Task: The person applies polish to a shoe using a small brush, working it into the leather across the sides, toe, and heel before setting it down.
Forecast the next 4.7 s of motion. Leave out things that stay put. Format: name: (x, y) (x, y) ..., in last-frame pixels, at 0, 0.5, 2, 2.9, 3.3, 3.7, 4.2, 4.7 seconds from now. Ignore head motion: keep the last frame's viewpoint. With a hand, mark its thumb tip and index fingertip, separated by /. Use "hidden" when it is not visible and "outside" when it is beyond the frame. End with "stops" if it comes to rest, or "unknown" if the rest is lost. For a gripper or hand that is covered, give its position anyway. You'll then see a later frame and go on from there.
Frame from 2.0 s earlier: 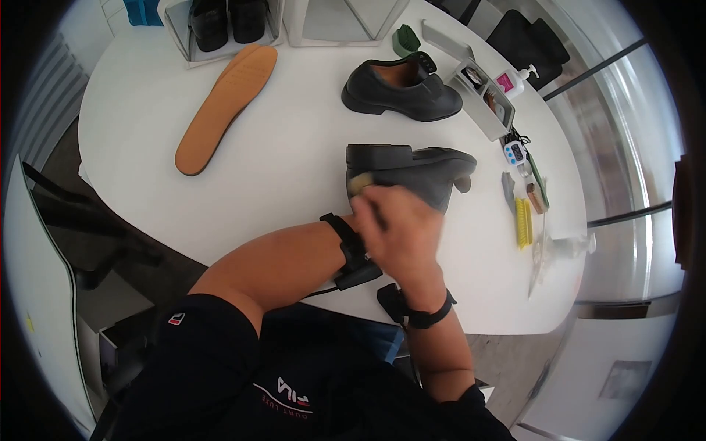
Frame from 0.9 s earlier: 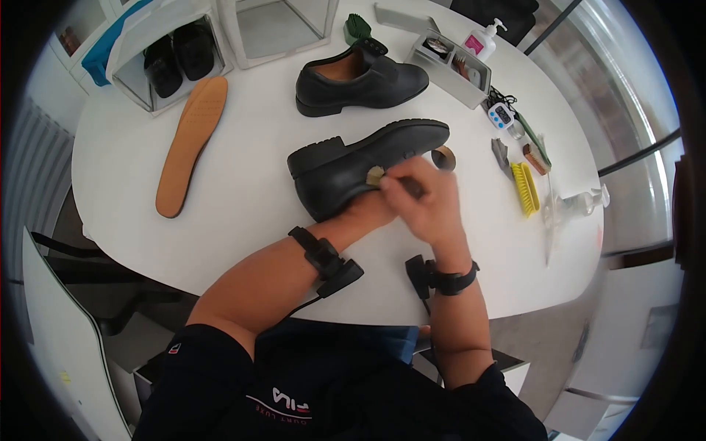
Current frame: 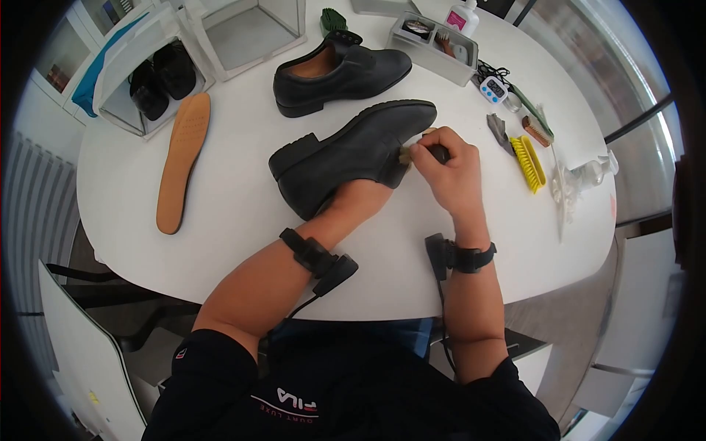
black leather shoe: (349, 154) (346, 158) (347, 158) (347, 157) (348, 156) (349, 158) (347, 138) (345, 132)
small dark-handled polish brush: (425, 154) (394, 157) (356, 169) (407, 133) (407, 133) (429, 123) (422, 133) (397, 153)
left hand: (399, 162)/(399, 154) (398, 168)/(397, 161) (388, 163)/(393, 146) (392, 158)/(394, 145) (403, 155)/(401, 136) (397, 162)/(397, 146) (396, 145)/(387, 133) (370, 117)/(374, 120)
right hand: (408, 151)/(415, 152) (380, 159)/(388, 156) (352, 165)/(363, 158) (407, 126)/(417, 126) (412, 125)/(419, 123) (428, 115)/(434, 117) (415, 132)/(420, 131) (391, 145)/(401, 141)

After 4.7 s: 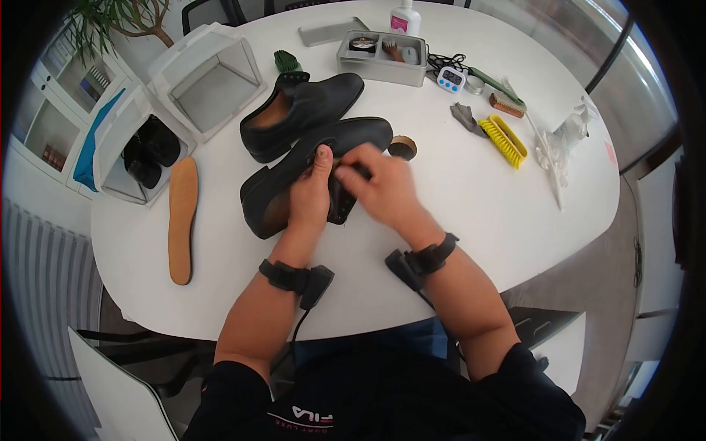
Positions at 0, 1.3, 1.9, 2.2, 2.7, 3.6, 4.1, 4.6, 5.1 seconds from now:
black leather shoe: (307, 165) (304, 163) (309, 166) (310, 166) (315, 179) (319, 196) (331, 194) (328, 187) (318, 191)
small dark-handled polish brush: (353, 172) (363, 169) (376, 159) (381, 155) (401, 140) (342, 164) (371, 146) (301, 213) (269, 215)
left hand: (322, 146)/(332, 147) (319, 146)/(322, 140) (322, 151)/(324, 140) (329, 154)/(325, 146) (349, 180)/(351, 169) (348, 181)/(355, 172) (342, 184)/(349, 169) (330, 193)/(336, 178) (325, 196)/(325, 180)
right hand: (345, 167)/(354, 160) (352, 168)/(359, 164) (359, 162)/(370, 157) (370, 155)/(379, 150) (385, 134)/(392, 137) (337, 162)/(349, 157) (357, 150)/(368, 148) (294, 216)/(301, 207) (253, 224)/(264, 210)

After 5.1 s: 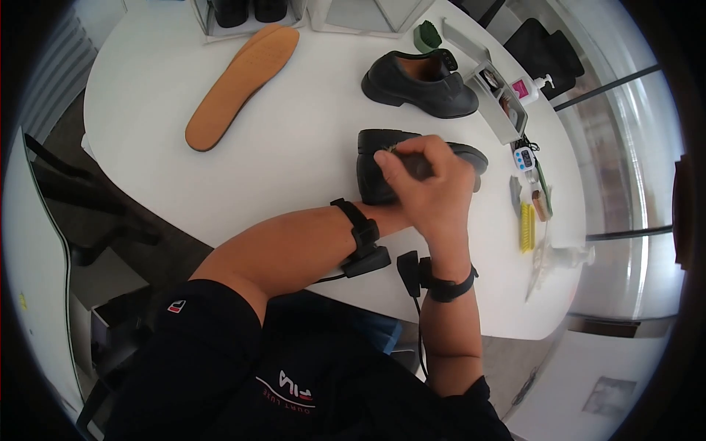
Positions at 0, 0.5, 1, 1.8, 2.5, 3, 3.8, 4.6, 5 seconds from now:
black leather shoe: (399, 161) (410, 164) (413, 166) (413, 165) (416, 162) (440, 148) (430, 152) (450, 157) (437, 157)
small dark-handled polish brush: (408, 162) (436, 182) (464, 179) (497, 161) (498, 168) (504, 175) (472, 165) (499, 179) (471, 178)
left hand: (400, 169)/(414, 158) (399, 169)/(409, 155) (410, 170)/(419, 155) (466, 178)/(463, 173) (454, 178)/(456, 165) (454, 156)/(446, 148) (424, 183)/(409, 155) (446, 180)/(455, 141) (433, 182)/(448, 155)
right hand: (383, 156)/(403, 153) (411, 169)/(424, 169) (440, 165)/(451, 170) (488, 147)/(494, 157) (499, 154)/(493, 162) (509, 163)/(497, 166) (468, 157)/(465, 160) (495, 163)/(498, 169) (463, 170)/(471, 172)

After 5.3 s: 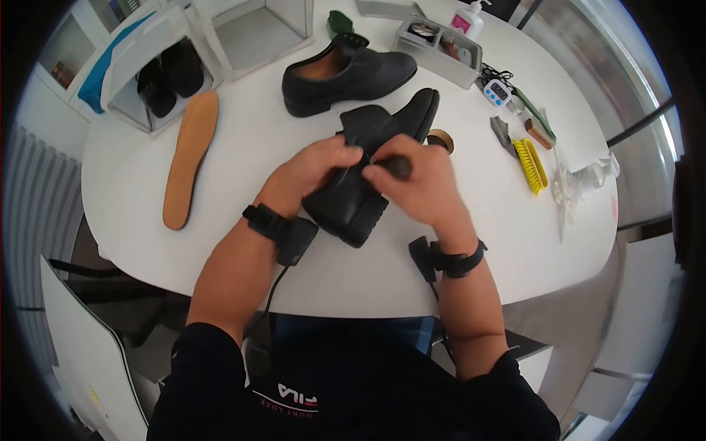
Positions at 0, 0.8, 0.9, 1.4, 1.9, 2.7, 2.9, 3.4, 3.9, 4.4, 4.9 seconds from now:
black leather shoe: (365, 160) (371, 153) (369, 151) (373, 154) (364, 149) (369, 139) (366, 145) (372, 147) stops
small dark-handled polish brush: (389, 168) (435, 137) (433, 134) (415, 139) (394, 151) (413, 132) (397, 138) (399, 134) (416, 139) (392, 158) (406, 147)
left hand: (360, 156)/(380, 144) (364, 163)/(368, 151) (356, 166)/(350, 154) (387, 139)/(363, 146) (371, 128)/(353, 137) (372, 103)/(377, 118) (372, 97)/(380, 120) (379, 88)/(387, 116) (380, 117)/(385, 121) stops
right hand: (373, 166)/(386, 156) (408, 133)/(423, 130) (411, 127)/(425, 127) (395, 140)/(399, 140) (377, 155)/(390, 144) (391, 133)/(406, 126) (380, 139)/(393, 129) (388, 134)/(401, 127) (396, 137)/(411, 133) (382, 153)/(392, 147) (394, 147)/(403, 143)

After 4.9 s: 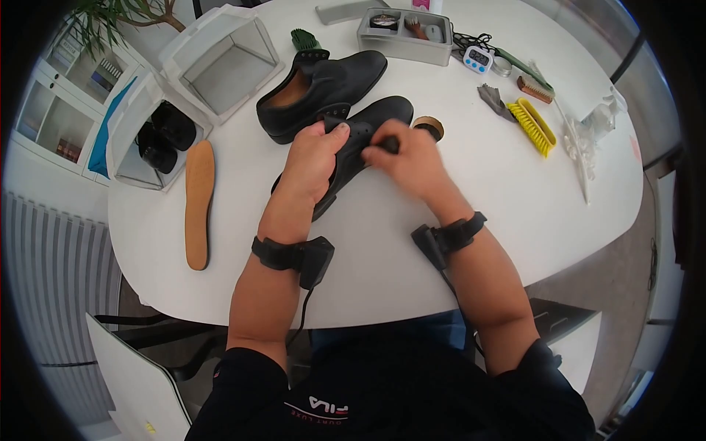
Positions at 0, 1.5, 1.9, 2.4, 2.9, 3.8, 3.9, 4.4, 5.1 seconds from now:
black leather shoe: (351, 152) (359, 146) (346, 159) (346, 136) (357, 139) (350, 127) (347, 132) (352, 138) (363, 133)
small dark-handled polish brush: (384, 147) (424, 111) (383, 142) (394, 132) (406, 128) (351, 163) (387, 129) (399, 120) (335, 177)
left hand: (346, 124)/(355, 125) (369, 160)/(367, 152) (347, 125)/(348, 134) (342, 166)/(333, 153) (341, 167)/(339, 145) (326, 163)/(287, 123) (329, 166)/(293, 125) (345, 180)/(307, 127) (348, 192)/(317, 129)
right hand: (370, 151)/(381, 143) (405, 110)/(420, 108) (366, 139)/(378, 134) (375, 131)/(390, 125) (379, 126)/(393, 121) (340, 163)/(352, 146) (369, 133)/(385, 124) (377, 122)/(392, 114) (318, 187)/(329, 168)

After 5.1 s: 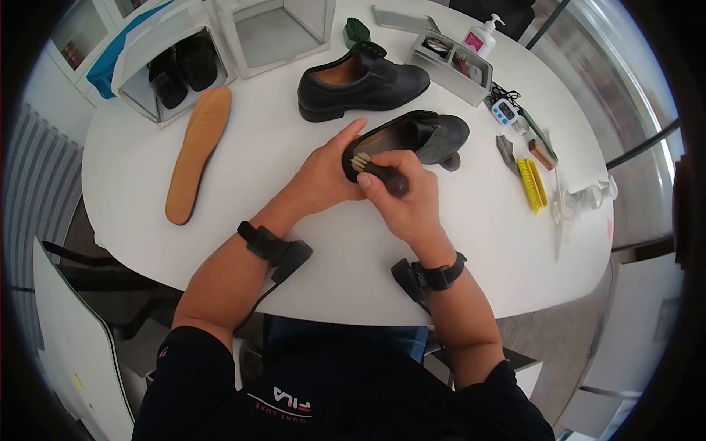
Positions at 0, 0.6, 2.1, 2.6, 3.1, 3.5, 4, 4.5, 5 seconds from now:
black leather shoe: (406, 141) (405, 136) (392, 134) (392, 130) (396, 142) (404, 139) (402, 134) (399, 124) (399, 125)
small dark-handled polish brush: (379, 173) (369, 174) (407, 162) (381, 173) (435, 150) (420, 162) (463, 150) (403, 168) (389, 174)
left hand: (373, 190)/(362, 121) (376, 183)/(359, 132) (362, 165)/(355, 128) (360, 160)/(355, 130) (367, 183)/(359, 134) (367, 183)/(371, 130) (364, 176)/(371, 126) (358, 173)/(371, 126) (360, 171)/(367, 124)
right hand: (361, 177)/(375, 162) (361, 171)/(374, 161) (403, 151)/(415, 146) (372, 167)/(383, 158) (427, 139)/(437, 138) (408, 152)/(420, 151) (453, 137)/(459, 143) (395, 160)/(407, 159) (377, 167)/(392, 160)

